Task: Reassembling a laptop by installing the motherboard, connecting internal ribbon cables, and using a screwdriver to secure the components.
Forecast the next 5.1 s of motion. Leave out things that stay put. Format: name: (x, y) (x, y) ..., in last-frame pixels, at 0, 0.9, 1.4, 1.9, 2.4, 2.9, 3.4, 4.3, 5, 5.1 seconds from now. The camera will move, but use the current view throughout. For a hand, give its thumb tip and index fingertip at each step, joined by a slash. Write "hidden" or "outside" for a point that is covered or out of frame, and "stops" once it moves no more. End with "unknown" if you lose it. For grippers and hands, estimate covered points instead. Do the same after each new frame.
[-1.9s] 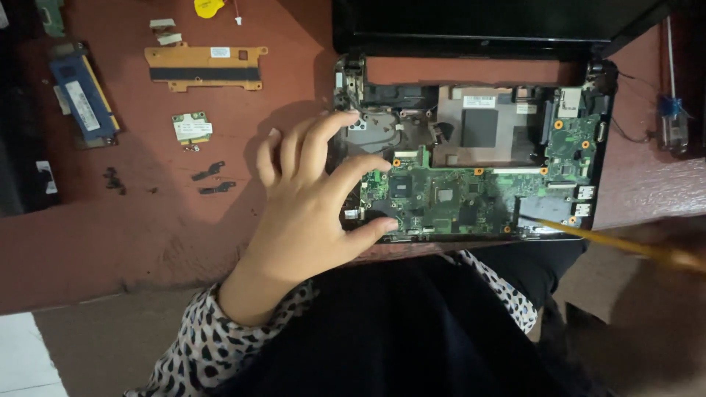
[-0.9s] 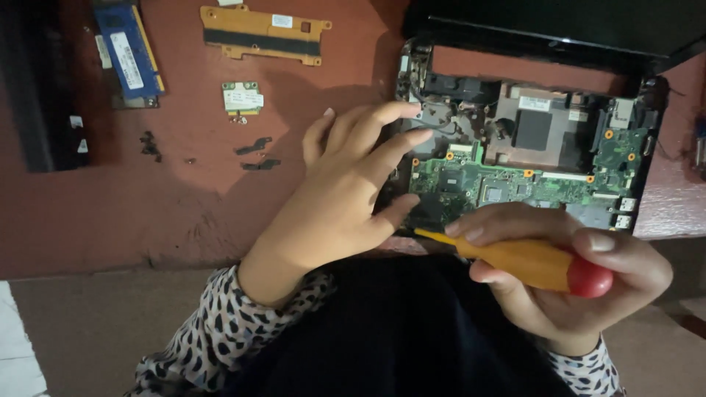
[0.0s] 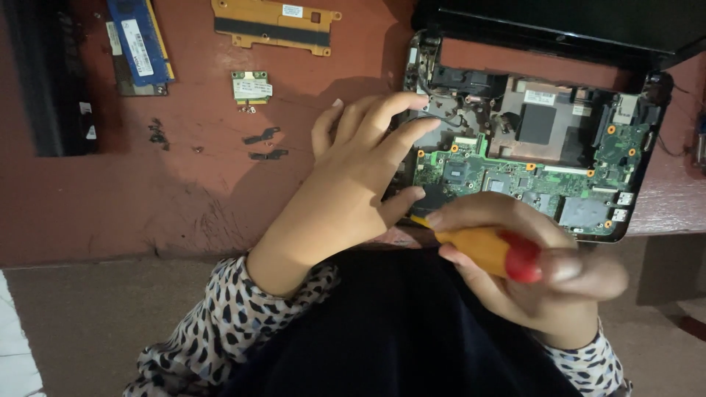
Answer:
yellow screwdriver with red cap: (483, 246) (490, 249) (488, 250) (491, 226) (475, 247) (478, 238) (489, 231) (480, 238) stops
right hand: (444, 261)/(519, 251) (431, 273)/(446, 244) (437, 271)/(447, 239) (444, 255)/(451, 227) (427, 257)/(466, 225) (431, 256)/(436, 220) (437, 255)/(439, 219) (452, 262)/(449, 215) (446, 260)/(450, 198) (448, 261)/(451, 200)

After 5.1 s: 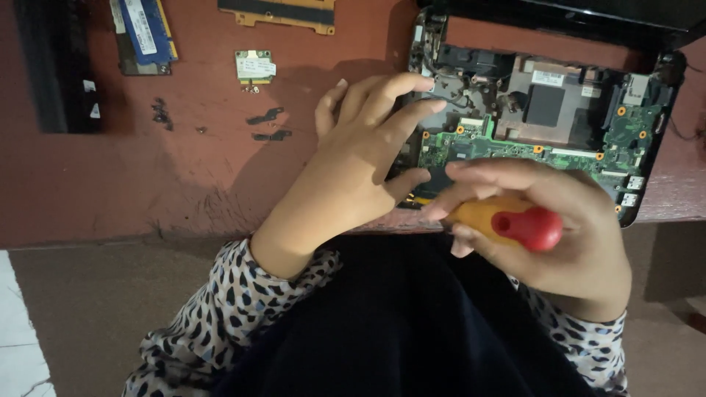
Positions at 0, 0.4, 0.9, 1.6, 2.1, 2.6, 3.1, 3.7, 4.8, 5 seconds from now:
yellow screwdriver with red cap: (492, 217) (484, 222) (490, 226) (485, 223) (480, 208) (479, 231) (490, 235) (472, 219) (650, 227) (649, 226)
left hand: (425, 175)/(439, 112) (428, 171)/(440, 111) (427, 174)/(437, 111) (423, 174)/(440, 111) (425, 175)/(440, 113) (430, 172)/(440, 111) (437, 170)/(439, 111) (426, 175)/(444, 118) (183, 143)/(195, 117) (180, 145)/(185, 116)
right hand: (456, 239)/(461, 174) (426, 224)/(439, 186) (451, 241)/(473, 195) (451, 232)/(482, 186) (459, 232)/(484, 180) (430, 231)/(467, 172) (441, 243)/(467, 183) (416, 225)/(443, 182) (679, 231)/(669, 213) (683, 230)/(662, 213)

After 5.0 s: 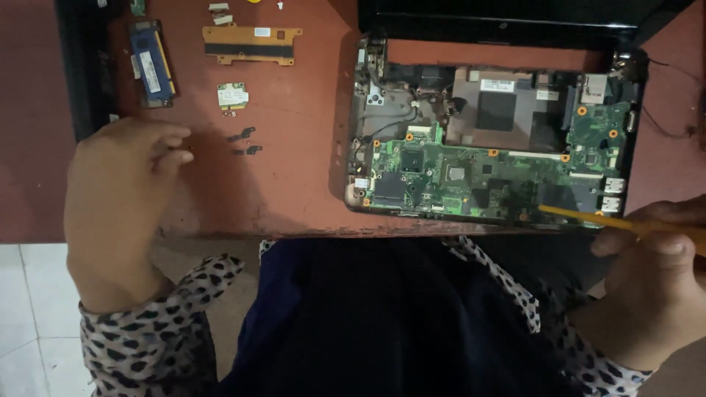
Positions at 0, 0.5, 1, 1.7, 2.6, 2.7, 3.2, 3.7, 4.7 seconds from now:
yellow screwdriver with red cap: (638, 227) (632, 225) (542, 326) (526, 328) (652, 298) (667, 270) (644, 246) (636, 246) (623, 257)
left hand: (182, 157)/(186, 135) (178, 153)/(189, 153) (356, 217)/(392, 173) (442, 226)/(456, 231) (479, 218)/(515, 175) (488, 230)/(504, 184) (473, 212)/(480, 201) (474, 209)/(480, 199) (468, 216)/(483, 198)
right hand: (671, 229)/(655, 214) (662, 236)/(650, 227) outside/(599, 387) (533, 370)/(562, 369) (610, 337)/(562, 301) (659, 325)/(614, 294) (642, 251)/(621, 232) (616, 245)/(609, 235) (566, 246)/(575, 241)

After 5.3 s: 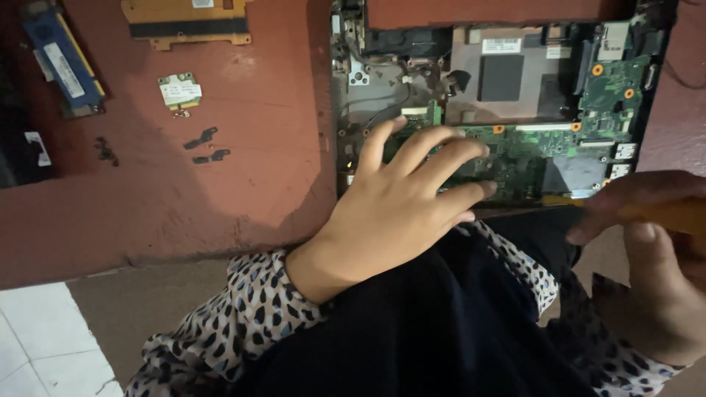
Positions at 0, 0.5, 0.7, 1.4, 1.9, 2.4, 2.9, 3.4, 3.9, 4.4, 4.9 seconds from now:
yellow screwdriver with red cap: (645, 212) (653, 232) (652, 229) (650, 230) (650, 231) (650, 232) (652, 238) (644, 245) (647, 235) (642, 245) (650, 238)
right hand: (626, 214)/(599, 215) (580, 224)/(628, 205) (616, 227)/(601, 217) (587, 230)/(660, 202) (613, 217)/(640, 187) (621, 247)/(651, 186) (593, 213)/(626, 208) (601, 256)/(589, 221) (596, 220)/(577, 220) (602, 267)/(591, 238) (600, 209)/(638, 227)

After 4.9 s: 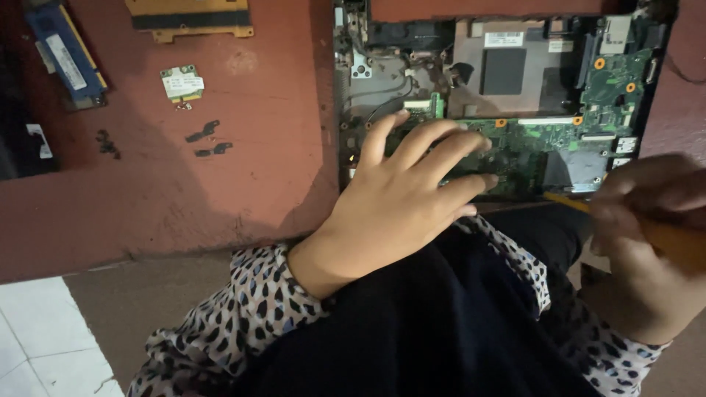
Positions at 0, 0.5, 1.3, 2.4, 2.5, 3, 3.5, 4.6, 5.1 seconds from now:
yellow screwdriver with red cap: (651, 232) (643, 228) (644, 215) (647, 224) (645, 229) (645, 251) outside outside (693, 111)
thin black internal laptop cable: (381, 105) (381, 105) (381, 105) (381, 105) (381, 105) (381, 105) (381, 105) (399, 97) (367, 79)
left hand: (472, 202)/(484, 179) (470, 206)/(482, 182) (470, 203)/(482, 180) (469, 194)/(484, 180) (469, 191)/(484, 181) (469, 204)/(480, 184) (443, 218)/(453, 200) (390, 105)/(380, 111) (354, 84)/(354, 90)
right hand: (601, 203)/(639, 220) (605, 227)/(573, 215) (633, 211)/(626, 208) (594, 220)/(622, 225) (610, 234)/(627, 230) (596, 239)/(598, 223) outside (654, 146)/(686, 116) (646, 142)/(676, 98)

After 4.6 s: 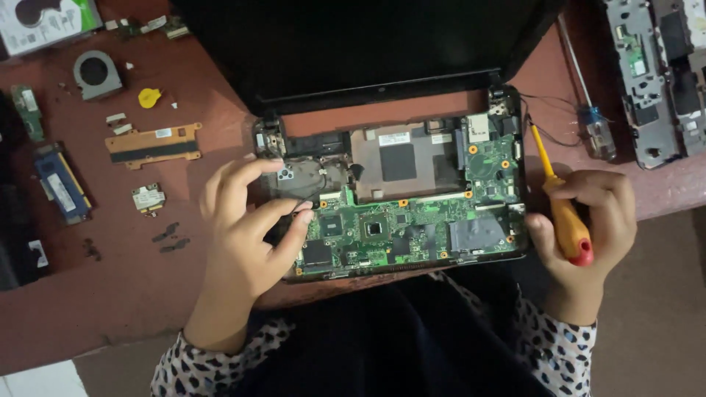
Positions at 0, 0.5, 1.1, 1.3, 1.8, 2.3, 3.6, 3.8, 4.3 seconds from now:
yellow screwdriver with red cap: (563, 210) (538, 192) (532, 191) (518, 170) stops
thin black internal laptop cable: (309, 198) (269, 196) (283, 211) (288, 212) (292, 215) (294, 219) (281, 209) (283, 203) (283, 203)
left hand: (305, 205)/(300, 208) (257, 202)/(266, 202) (277, 221)/(275, 213) (278, 218)/(279, 213) (280, 218)/(281, 218) (286, 226)/(279, 231) (275, 240)/(266, 242) (184, 245)/(184, 222) (151, 254)/(161, 259)
right hand: (529, 216)/(554, 188) (525, 212)/(549, 171) (522, 210)/(547, 170) (519, 208)/(540, 163) (522, 186)/(539, 159) (518, 182)/(538, 159) (524, 183)/(542, 163) (525, 180)/(543, 162) (530, 179)/(545, 159)

